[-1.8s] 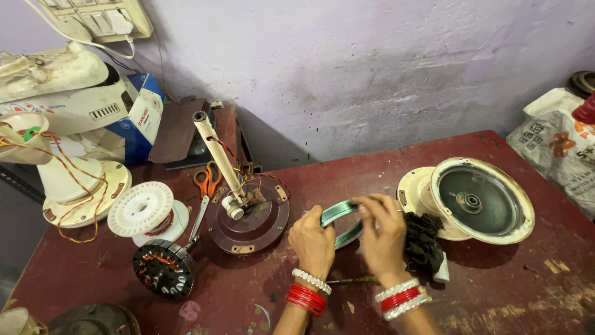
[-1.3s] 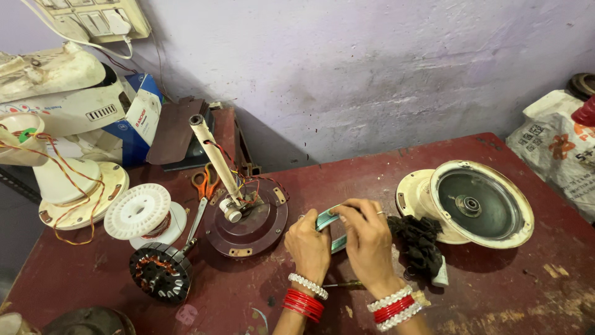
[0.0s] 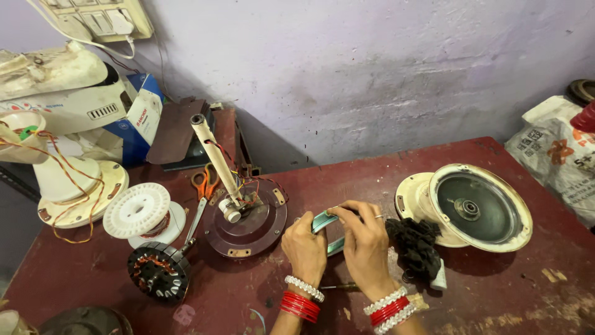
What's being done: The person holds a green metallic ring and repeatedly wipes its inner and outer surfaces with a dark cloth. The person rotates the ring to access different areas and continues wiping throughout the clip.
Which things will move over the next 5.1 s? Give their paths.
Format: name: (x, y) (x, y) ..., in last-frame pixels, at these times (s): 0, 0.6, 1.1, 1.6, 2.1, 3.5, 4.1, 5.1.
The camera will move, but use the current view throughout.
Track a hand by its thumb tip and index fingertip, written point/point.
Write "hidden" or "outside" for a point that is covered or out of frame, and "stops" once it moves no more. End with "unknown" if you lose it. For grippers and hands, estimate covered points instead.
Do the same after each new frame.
green metallic ring: (331, 232) (333, 229) (343, 225) (344, 228) (338, 228) stops
small dark abrasive cloth piece: (331, 211) (356, 210) (373, 210) (369, 208) hidden (388, 218) (372, 216) hidden
right hand: (344, 217)/(337, 207) (351, 216)/(342, 206) (377, 211)/(375, 202) (374, 212)/(369, 203) (354, 219)/(346, 208) (401, 208)/(393, 201) (379, 220)/(377, 211) (364, 214)/(357, 204)

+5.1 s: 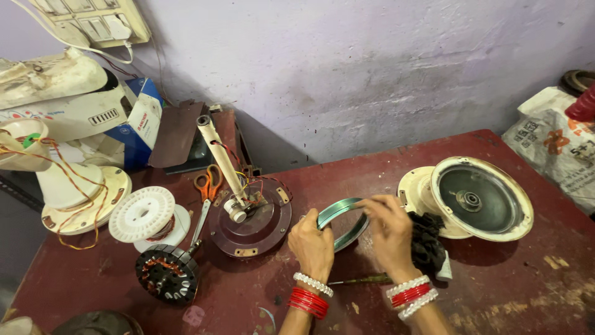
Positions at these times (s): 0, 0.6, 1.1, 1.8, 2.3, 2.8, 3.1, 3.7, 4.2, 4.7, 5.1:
left hand: (323, 224)/(318, 225) (322, 225)/(318, 225) (322, 228)/(316, 227) (333, 225)/(325, 226) (327, 225)/(322, 227) (321, 234)/(317, 232) (324, 233)/(315, 213) (342, 217)/(328, 220) (323, 224)/(322, 222) (321, 226)/(321, 224) (326, 226)/(328, 223)
right hand: (368, 209)/(361, 199) (378, 209)/(374, 201) (371, 211)/(366, 203) (369, 215)/(363, 206) (364, 218)/(355, 209) (380, 216)/(381, 208) (372, 214)/(369, 206) (369, 213)/(358, 204) (381, 203)/(378, 195) (382, 202)/(381, 195) (357, 212)/(349, 205)

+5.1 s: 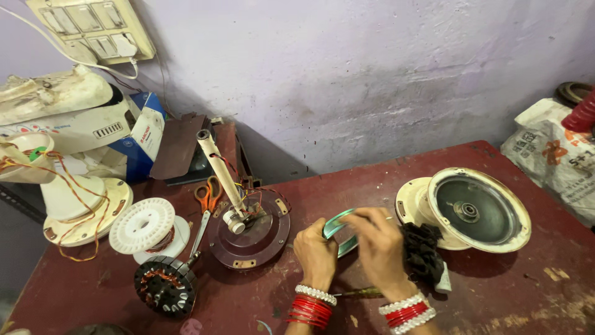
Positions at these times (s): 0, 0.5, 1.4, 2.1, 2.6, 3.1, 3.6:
small dark abrasive cloth piece: hidden hidden (358, 215) (361, 214) (360, 214) (360, 214) (378, 219)
right hand: (355, 223)/(347, 216) (371, 219)/(363, 211) (366, 221)/(360, 212) (366, 217)/(362, 211) (358, 224)/(353, 215) (367, 220)/(364, 213) (379, 219)/(379, 212)

